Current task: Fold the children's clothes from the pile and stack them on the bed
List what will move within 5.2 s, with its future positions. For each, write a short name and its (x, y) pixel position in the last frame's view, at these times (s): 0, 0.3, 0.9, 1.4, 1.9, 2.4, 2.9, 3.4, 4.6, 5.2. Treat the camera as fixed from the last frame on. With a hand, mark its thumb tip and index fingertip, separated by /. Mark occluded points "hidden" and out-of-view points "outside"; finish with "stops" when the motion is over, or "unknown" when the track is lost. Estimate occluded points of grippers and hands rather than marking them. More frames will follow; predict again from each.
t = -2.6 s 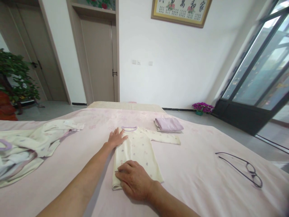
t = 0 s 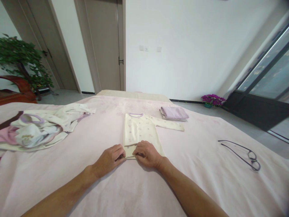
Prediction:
right hand: (138, 156)/(134, 157) (137, 157)/(135, 159) (138, 156)/(137, 159) (137, 157)/(137, 158) (135, 158)/(132, 151) (135, 154)/(135, 155) stops

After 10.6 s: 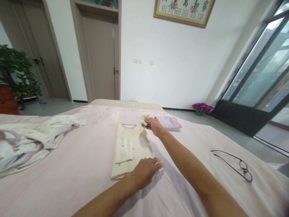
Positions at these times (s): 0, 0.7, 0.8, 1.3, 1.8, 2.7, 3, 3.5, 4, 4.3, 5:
right hand: (144, 120)/(144, 120) (133, 118)/(133, 114) (134, 117)/(134, 114) (140, 125)/(141, 123) (135, 155)/(134, 149) (136, 130)/(136, 126) (138, 133)/(136, 129) (141, 136)/(140, 132) (142, 144)/(141, 142) (142, 145)/(140, 144) (141, 145)/(140, 146)

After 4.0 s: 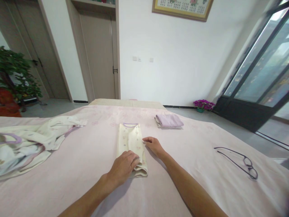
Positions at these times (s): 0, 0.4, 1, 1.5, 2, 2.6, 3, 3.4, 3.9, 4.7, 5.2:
left hand: (138, 159)/(139, 160) (131, 159)/(135, 158) (125, 145)/(126, 144) (127, 149)/(128, 149) (126, 150)/(127, 150) (131, 157)/(134, 158) (133, 160)/(135, 159) (136, 163)/(139, 162) (141, 166)/(142, 166) stops
right hand: (145, 143)/(143, 141) (145, 144)/(142, 143) (143, 144)/(143, 145) (146, 147)/(144, 146) (145, 172)/(138, 167) (157, 162)/(152, 163) (154, 168)/(147, 167) (157, 159)/(151, 159) (149, 158)/(143, 155) (138, 136)/(140, 128) (132, 133)/(134, 128)

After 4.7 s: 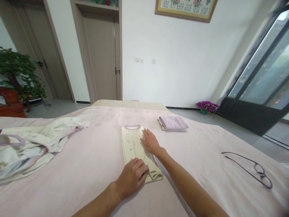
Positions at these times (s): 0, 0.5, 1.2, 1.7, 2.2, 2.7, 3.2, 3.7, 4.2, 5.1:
right hand: (142, 139)/(143, 131) (136, 136)/(137, 131) (138, 134)/(141, 130) (138, 134)/(139, 129) (137, 135)/(138, 129) (135, 140)/(135, 132) (134, 143)/(133, 134) (134, 144)/(133, 136) (134, 147)/(133, 137) (135, 151)/(134, 141)

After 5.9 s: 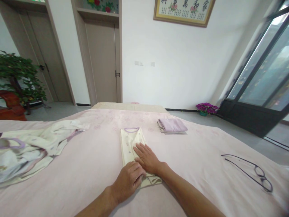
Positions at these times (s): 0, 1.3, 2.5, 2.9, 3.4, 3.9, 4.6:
cream patterned child's shirt with purple collar: (136, 153) (137, 154) (135, 151) (134, 150) (134, 149) (134, 150) (134, 146)
left hand: (141, 174)/(145, 177) (126, 166)/(128, 166) (121, 156)/(122, 158) (120, 152)/(119, 148) (121, 152)/(120, 145) (118, 160)/(127, 152) (121, 158)/(125, 152)
right hand: (136, 159)/(134, 148) (152, 163)/(146, 161) unknown

